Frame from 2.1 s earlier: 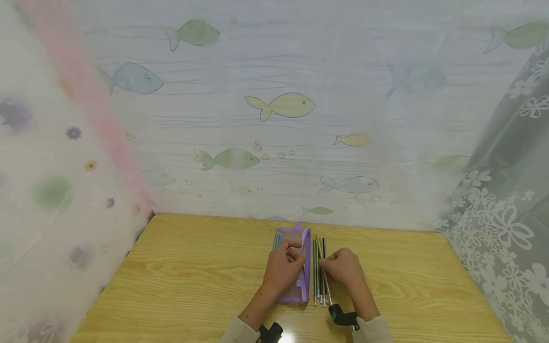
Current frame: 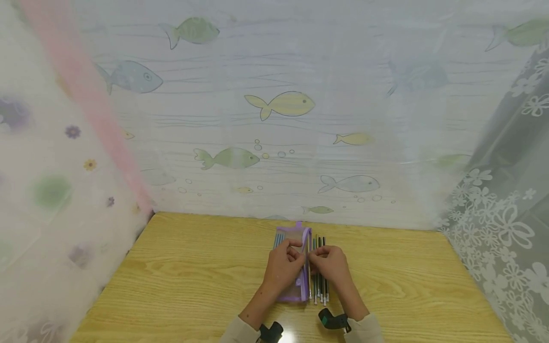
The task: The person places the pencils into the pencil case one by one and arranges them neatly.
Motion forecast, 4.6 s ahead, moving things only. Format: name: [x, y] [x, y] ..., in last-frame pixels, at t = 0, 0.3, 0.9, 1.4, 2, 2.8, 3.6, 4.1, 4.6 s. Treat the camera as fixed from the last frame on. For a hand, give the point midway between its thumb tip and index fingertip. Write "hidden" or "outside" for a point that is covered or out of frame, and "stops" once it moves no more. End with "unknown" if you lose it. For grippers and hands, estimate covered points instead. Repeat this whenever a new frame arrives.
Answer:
black pencil: [326, 272] [326, 272] [326, 272] [326, 272] [326, 272] [326, 272] [328, 270] [324, 268] [318, 264]
right hand: [307, 256] [307, 255] [306, 255] [308, 253] [306, 253] [322, 257] [327, 268] [323, 264] [317, 262]

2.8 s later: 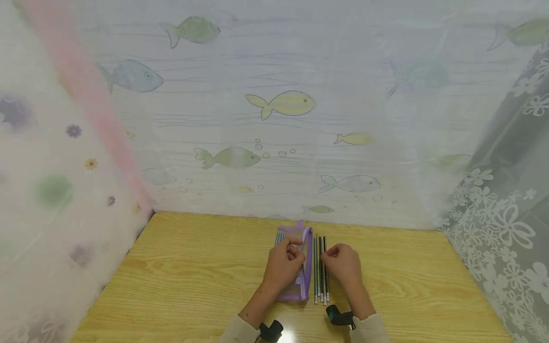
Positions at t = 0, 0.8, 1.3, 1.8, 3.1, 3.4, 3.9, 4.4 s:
black pencil: [326, 271] [329, 270] [325, 267] [318, 264] [310, 270] [308, 267] stops
right hand: [323, 257] [327, 267] [324, 264] [317, 262] [308, 263] [307, 260] stops

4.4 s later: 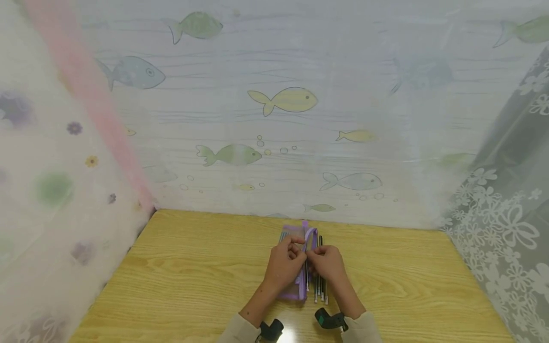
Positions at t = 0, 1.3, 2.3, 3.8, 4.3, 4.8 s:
right hand: [304, 256] [321, 254] [324, 265] [325, 264] [325, 267] [320, 265]

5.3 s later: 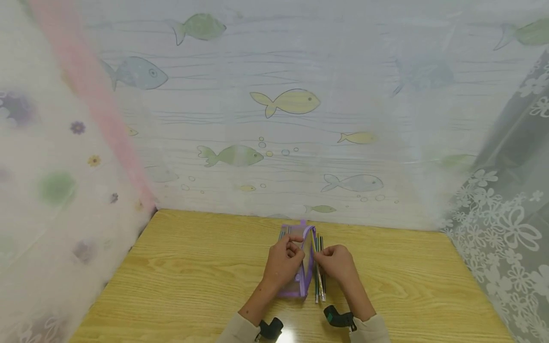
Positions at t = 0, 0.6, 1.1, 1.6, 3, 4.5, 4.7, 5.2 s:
right hand: [314, 259] [309, 254] [309, 253] [308, 250] [308, 251] [323, 259] [323, 262] [327, 267]

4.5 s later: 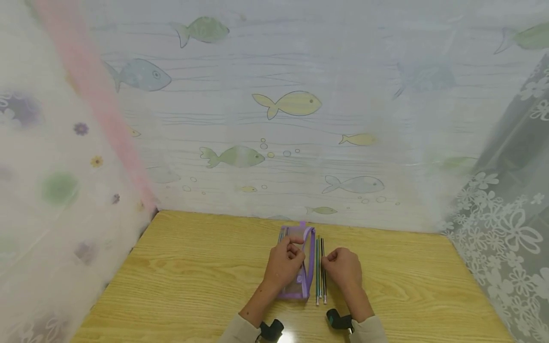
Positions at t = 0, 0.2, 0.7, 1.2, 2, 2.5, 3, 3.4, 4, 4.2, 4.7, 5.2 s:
black pencil: [324, 270] [324, 270] [331, 274] [331, 273] [325, 270] [320, 269] [314, 268] [312, 268] [310, 267] stops
right hand: [324, 261] [324, 263] [328, 269] [328, 268] [323, 266] [317, 264] [313, 260] [312, 257] [311, 255] stops

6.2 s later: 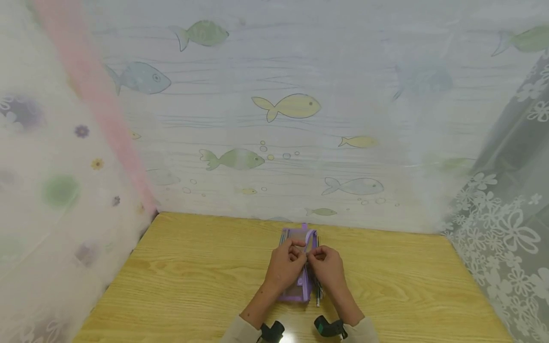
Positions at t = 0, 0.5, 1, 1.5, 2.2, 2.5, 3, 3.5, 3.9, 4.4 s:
right hand: [306, 256] [307, 254] [313, 262] [313, 265] [308, 262] [306, 260] [306, 258] [304, 257] [312, 256] [322, 260]

